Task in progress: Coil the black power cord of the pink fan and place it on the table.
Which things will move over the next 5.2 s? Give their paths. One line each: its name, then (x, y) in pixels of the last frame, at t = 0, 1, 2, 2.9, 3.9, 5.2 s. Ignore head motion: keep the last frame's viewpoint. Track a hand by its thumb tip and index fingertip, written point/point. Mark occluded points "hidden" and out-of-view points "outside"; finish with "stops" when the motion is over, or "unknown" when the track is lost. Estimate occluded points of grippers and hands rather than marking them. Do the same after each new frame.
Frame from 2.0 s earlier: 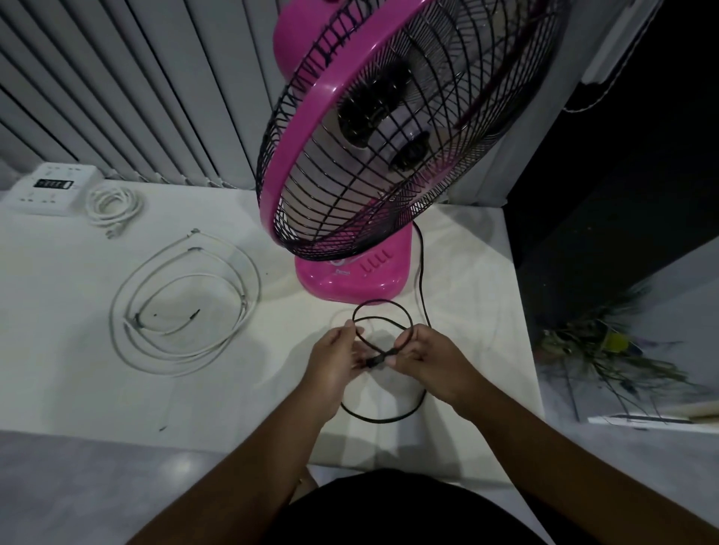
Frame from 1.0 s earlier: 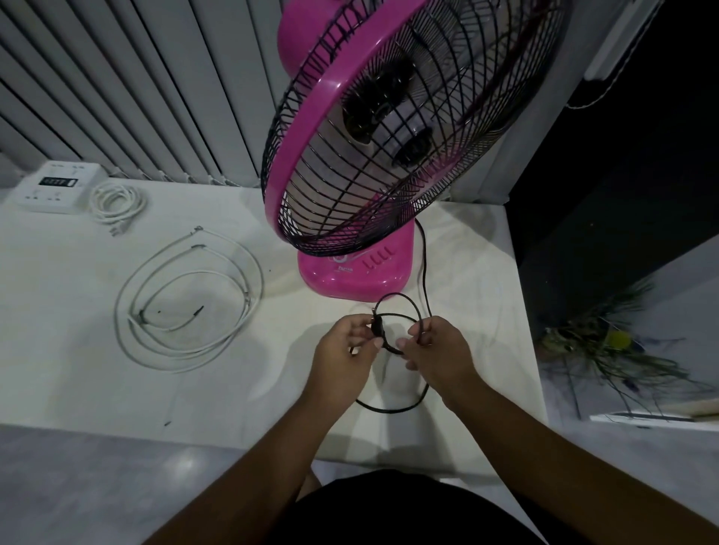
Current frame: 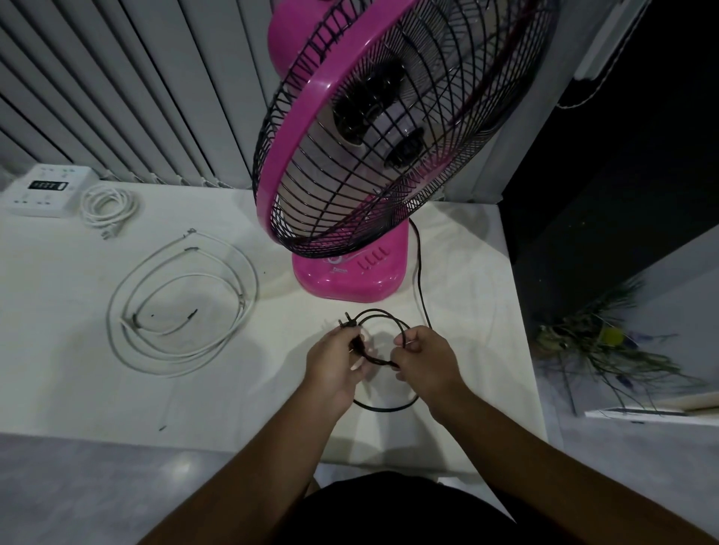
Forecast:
left hand: (361, 332)/(364, 330) (360, 317)/(365, 320) (371, 308)/(368, 303) (382, 325)/(385, 304) (355, 320)/(366, 316) (368, 312)/(377, 320)
right hand: (397, 355)/(396, 345) (396, 348)/(418, 314) (404, 330)/(392, 345) (389, 312)/(381, 316) (402, 327)/(403, 318) (393, 327)/(383, 334)

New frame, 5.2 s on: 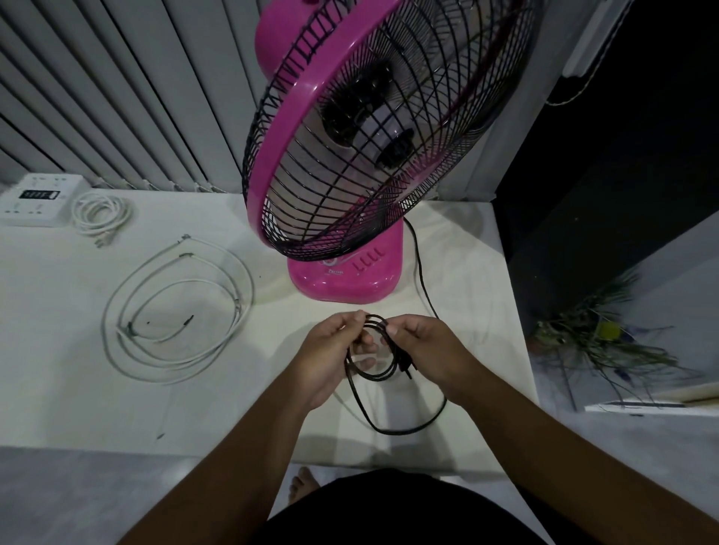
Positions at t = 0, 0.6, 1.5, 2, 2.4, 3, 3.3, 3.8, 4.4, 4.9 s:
black fan power cord: (380, 357) (378, 359) (385, 345) (379, 341) (372, 342) (379, 351) (384, 348) (406, 342) (425, 332) (435, 321)
left hand: (364, 313)/(373, 321) (356, 330)/(364, 312) (356, 343)/(366, 365) (358, 330)/(374, 337) (349, 327)/(363, 325) (356, 335)/(366, 330) (358, 336)/(373, 325) (388, 325)/(405, 317) (397, 327)/(407, 313) (416, 303)/(429, 300)
right hand: (390, 327)/(380, 335) (383, 337)/(377, 322) (398, 324)/(398, 323) (375, 345)/(387, 356) (372, 346)/(379, 345) (378, 344)/(382, 350) (388, 353)/(418, 333) (414, 336)/(406, 330) (440, 334)/(445, 317) (443, 305)/(436, 296)

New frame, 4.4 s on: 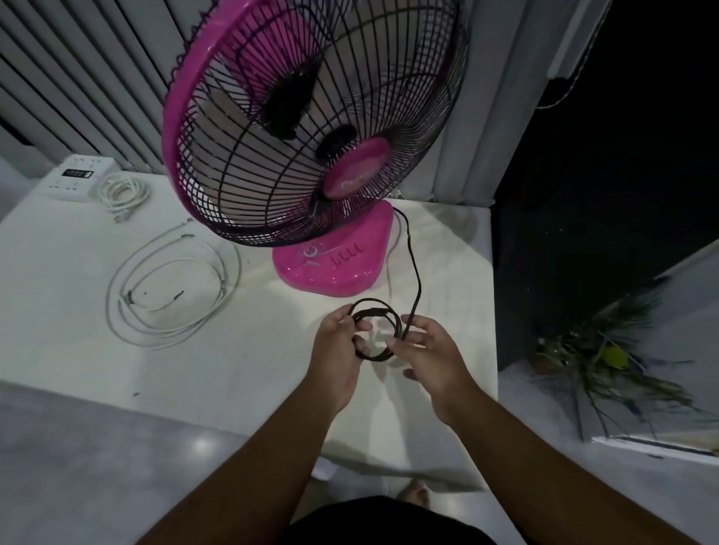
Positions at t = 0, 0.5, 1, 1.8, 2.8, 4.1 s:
black fan power cord: (377, 328) (389, 319) (395, 310) (426, 294) (417, 290) (424, 262)
left hand: (351, 321)/(364, 308) (374, 300)/(387, 298) (379, 293)/(388, 297) (403, 282)/(418, 286) (401, 280)/(400, 279) (408, 253)/(412, 253)
right hand: (389, 332)/(399, 316) (397, 303)/(392, 295) (406, 299)/(398, 299) (436, 284)/(427, 290) (426, 288)/(421, 292) (431, 263)/(428, 267)

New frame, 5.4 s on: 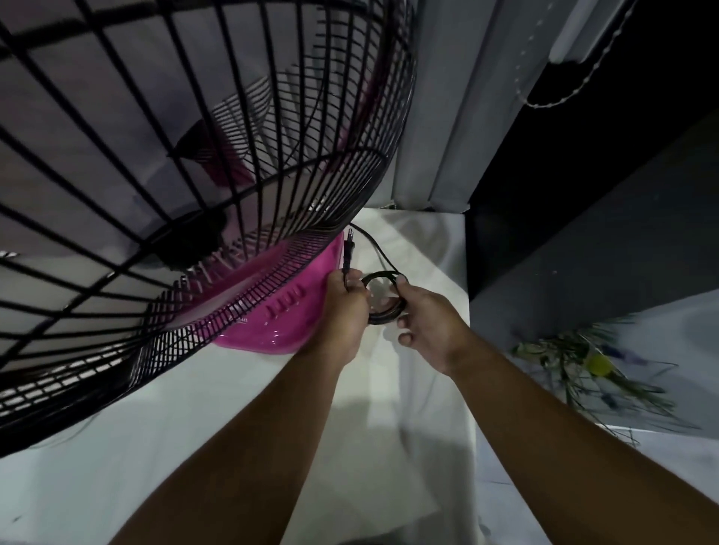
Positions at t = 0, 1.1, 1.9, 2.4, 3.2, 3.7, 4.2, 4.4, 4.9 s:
left hand: (361, 287)/(363, 273) (372, 297)/(370, 303) (377, 307)/(379, 303) (379, 298)/(384, 285) (349, 262)/(362, 257) (388, 290)/(401, 289) (377, 293)/(363, 283) (371, 300)/(368, 281) (369, 339)/(355, 294)
right hand: (394, 281)/(382, 293) (402, 279)/(407, 284) (397, 281)/(397, 283) (399, 282)/(397, 285) (409, 287)/(413, 290) (405, 289)/(405, 289) (399, 300)/(389, 287) (397, 304)/(400, 280) (397, 306)/(395, 298)

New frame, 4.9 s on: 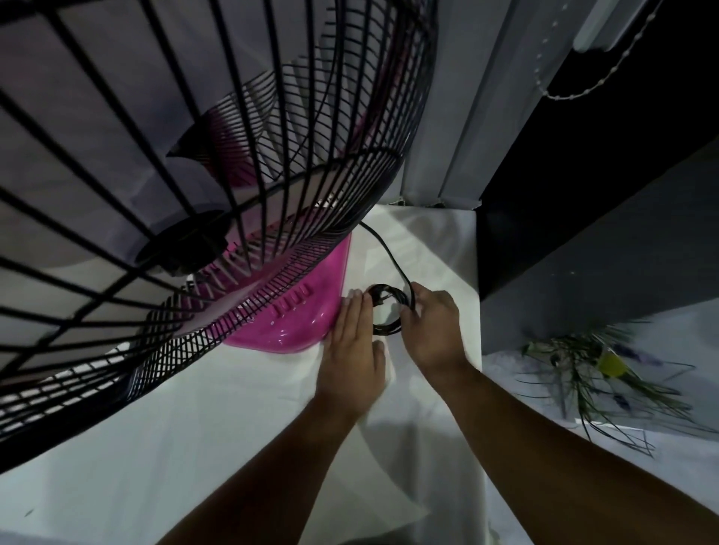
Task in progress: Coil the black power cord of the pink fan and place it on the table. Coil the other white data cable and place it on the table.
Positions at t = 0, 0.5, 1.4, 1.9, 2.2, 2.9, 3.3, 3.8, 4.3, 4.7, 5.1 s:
long white data cable: hidden (34, 391) (34, 391) (34, 391) (34, 391) (34, 391) (34, 391) (34, 391) outside outside outside
left hand: (377, 339)/(363, 293) (382, 342)/(349, 292) (383, 357)/(362, 303) (362, 359)/(342, 311) (322, 374)/(314, 318) (108, 439)/(93, 383) (5, 444)/(6, 392) outside/(1, 379) outside outside outside
right hand: (406, 306)/(404, 297) (387, 334)/(404, 288) (394, 345)/(406, 293) (387, 348)/(400, 302) (343, 361)/(371, 316) (146, 437)/(173, 380) (45, 431)/(77, 381) (42, 423)/(55, 401) (31, 416)/(30, 414) (3, 384)/(19, 359) (25, 346)/(57, 330)

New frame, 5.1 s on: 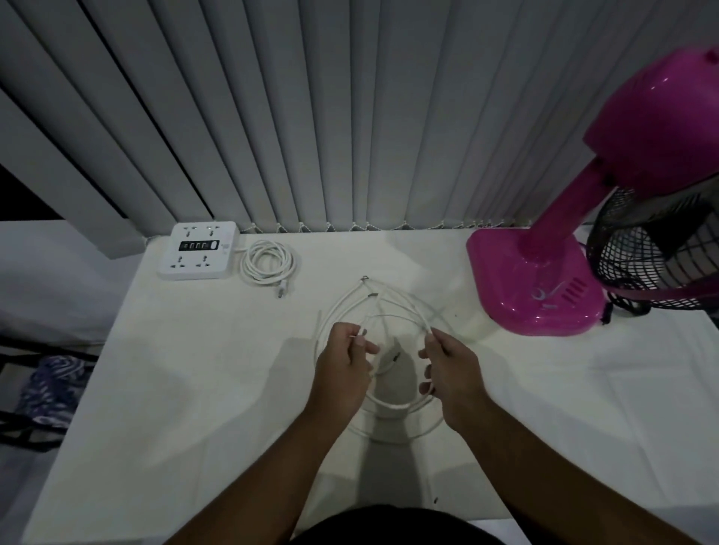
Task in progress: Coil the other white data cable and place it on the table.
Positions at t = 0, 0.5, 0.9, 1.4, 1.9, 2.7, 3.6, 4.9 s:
long white data cable: (382, 360) (381, 376) (382, 380) (384, 386) (384, 372) (379, 360) (382, 358) (377, 356)
left hand: (357, 336)/(362, 338) (391, 295)/(396, 293) (396, 325)/(391, 328) (383, 311)/(387, 333) (367, 291)/(384, 325) (360, 295)/(369, 307) (355, 299)/(379, 307) (343, 334)/(355, 317)
right hand: (429, 338)/(428, 328) (422, 307)/(408, 306) (416, 325)/(407, 322) (407, 331)/(392, 316) (417, 312)/(416, 311) (397, 312)/(395, 289) (400, 307)/(394, 323) (388, 335)/(381, 337)

